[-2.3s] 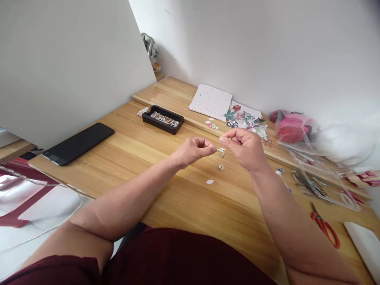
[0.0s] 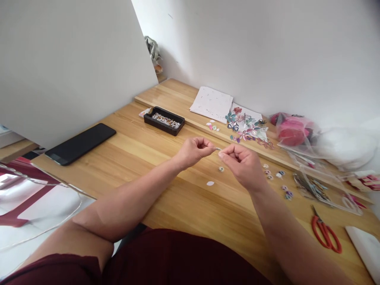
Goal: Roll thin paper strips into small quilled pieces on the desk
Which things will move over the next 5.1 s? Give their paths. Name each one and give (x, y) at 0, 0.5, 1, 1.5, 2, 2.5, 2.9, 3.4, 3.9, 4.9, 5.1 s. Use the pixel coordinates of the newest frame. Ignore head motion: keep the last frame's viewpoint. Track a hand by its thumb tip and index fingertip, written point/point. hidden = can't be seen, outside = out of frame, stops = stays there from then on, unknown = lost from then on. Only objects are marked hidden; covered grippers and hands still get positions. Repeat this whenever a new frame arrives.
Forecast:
small curved green and white paper strip: (217, 149) (224, 153) (222, 148) (221, 153) (220, 145) (224, 159) (223, 149) (216, 144) (225, 158) (225, 158) (225, 153)
left hand: (220, 148)/(211, 150) (222, 152)/(216, 153) (220, 147)/(214, 149) (221, 153)/(214, 154) (218, 143)/(212, 146) (223, 158)/(217, 159) (222, 148)/(215, 152) (215, 143)/(209, 145) (224, 156)/(216, 157) (224, 157)/(217, 157) (223, 152)/(216, 154)
right hand: (218, 154)/(222, 158) (222, 147)/(224, 151) (217, 155)/(221, 155) (225, 150)/(226, 154) (216, 155)/(222, 158) (226, 150)/(227, 154) (220, 155)/(222, 155) (212, 154)/(219, 161) (223, 149)/(225, 153) (226, 149)/(228, 153) (222, 151)/(224, 153)

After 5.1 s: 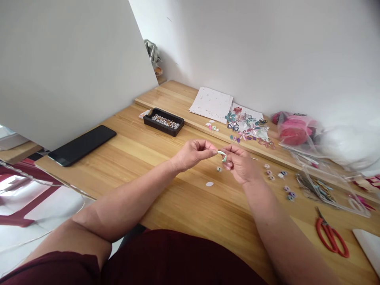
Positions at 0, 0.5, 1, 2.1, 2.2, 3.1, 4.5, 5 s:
small curved green and white paper strip: (223, 154) (214, 148) (221, 153) (223, 155) (221, 151) (214, 149) (219, 154) (219, 155)
left hand: (220, 152)/(214, 154) (213, 148)/(208, 149) (219, 151)/(213, 153) (222, 154)/(214, 155) (220, 149)/(213, 152) (215, 149)/(209, 151) (220, 155)/(216, 155) (221, 159)/(215, 157)
right hand: (220, 151)/(222, 153) (212, 156)/(215, 162) (220, 152)/(223, 153) (221, 151)/(224, 153) (219, 153)/(222, 153) (215, 152)/(215, 156) (221, 148)/(220, 151) (222, 148)/(221, 151)

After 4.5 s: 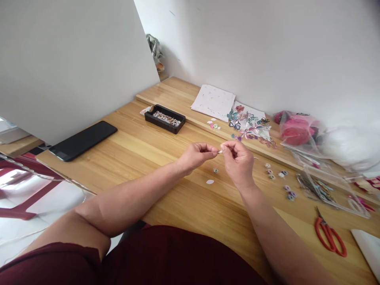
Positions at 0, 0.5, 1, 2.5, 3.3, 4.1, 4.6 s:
small curved green and white paper strip: (220, 152) (221, 152) (219, 152) (226, 153) (223, 160) (217, 148) (230, 157)
left hand: (222, 153)/(217, 153) (222, 157)/(216, 155) (222, 153)/(215, 154) (224, 152)/(217, 154) (220, 159)/(215, 158) (214, 149)/(210, 150) (228, 157)/(219, 157)
right hand: (223, 146)/(222, 149) (223, 146)/(222, 149) (222, 147)/(220, 150) (222, 152)/(224, 153) (224, 149)/(226, 153) (219, 151)/(221, 154) (227, 157)/(228, 155)

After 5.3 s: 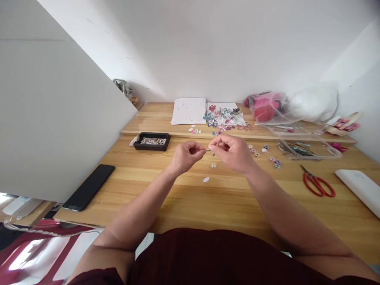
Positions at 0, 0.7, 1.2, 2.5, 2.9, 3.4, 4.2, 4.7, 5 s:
small curved green and white paper strip: (210, 151) (203, 132) (211, 145) (199, 137) (202, 145) (208, 148) (199, 141) (208, 148) (201, 138)
left hand: (208, 152)/(203, 153) (200, 133)/(198, 135) (207, 145)/(203, 148) (196, 137)/(193, 140) (200, 146)/(198, 147) (203, 149)/(201, 149) (193, 143)/(193, 143) (203, 147)/(201, 149) (196, 140)/(194, 141)
right hand: (211, 148)/(211, 150) (203, 142)/(207, 146) (204, 139)/(208, 141) (199, 147)/(204, 149) (203, 144)/(206, 147) (203, 141)/(207, 144) (198, 147)/(201, 150) (203, 142)/(207, 143) (199, 147)/(206, 148)

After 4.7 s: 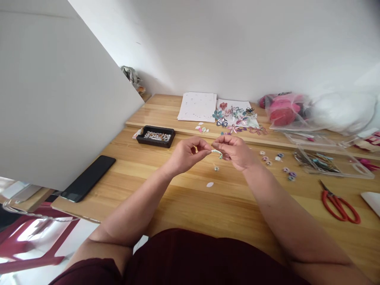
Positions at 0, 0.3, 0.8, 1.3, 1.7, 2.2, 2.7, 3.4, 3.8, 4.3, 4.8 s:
small curved green and white paper strip: (217, 152) (210, 140) (216, 153) (208, 138) (212, 150) (213, 142) (208, 144) (217, 151) (207, 138) (216, 154) (206, 139)
left hand: (211, 150)/(209, 152) (204, 141)/(202, 142) (209, 153)/(208, 153) (204, 140)/(201, 140) (207, 150)/(206, 151) (208, 144)/(205, 144) (204, 146)/(203, 146) (214, 151)/(209, 151) (202, 139)/(200, 140) (209, 150)/(209, 153) (199, 141)/(199, 141)
right hand: (212, 145)/(216, 146) (206, 149)/(214, 151) (213, 143)/(215, 147) (207, 150)/(212, 152) (214, 144)/(216, 148) (208, 148)/(214, 150) (211, 146)/(212, 150) (210, 145)/(213, 146) (205, 150)/(209, 153) (215, 143)/(216, 146) (203, 152)/(207, 155)

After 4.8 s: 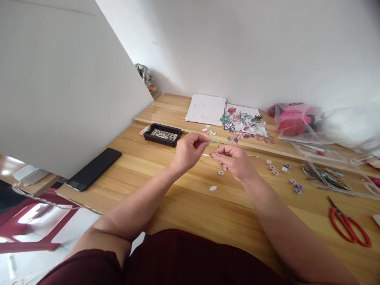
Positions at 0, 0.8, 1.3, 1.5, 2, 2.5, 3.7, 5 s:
small curved green and white paper strip: (214, 142) (218, 144) (214, 142) (214, 150) (222, 149) (214, 142) (222, 154) (215, 139)
left hand: (207, 143)/(207, 143) (210, 144)/(210, 144) (205, 142)/(206, 143) (210, 147)/(211, 151) (215, 148)/(213, 148) (205, 143)/(207, 145) (221, 156)/(217, 155) (208, 142)/(206, 143)
right hand: (210, 155)/(213, 158) (212, 154)/(218, 156) (210, 154)/(213, 158) (213, 153)/(215, 156) (219, 150)/(222, 148) (209, 153)/(214, 156) (221, 146)/(221, 150) (212, 152)/(216, 155)

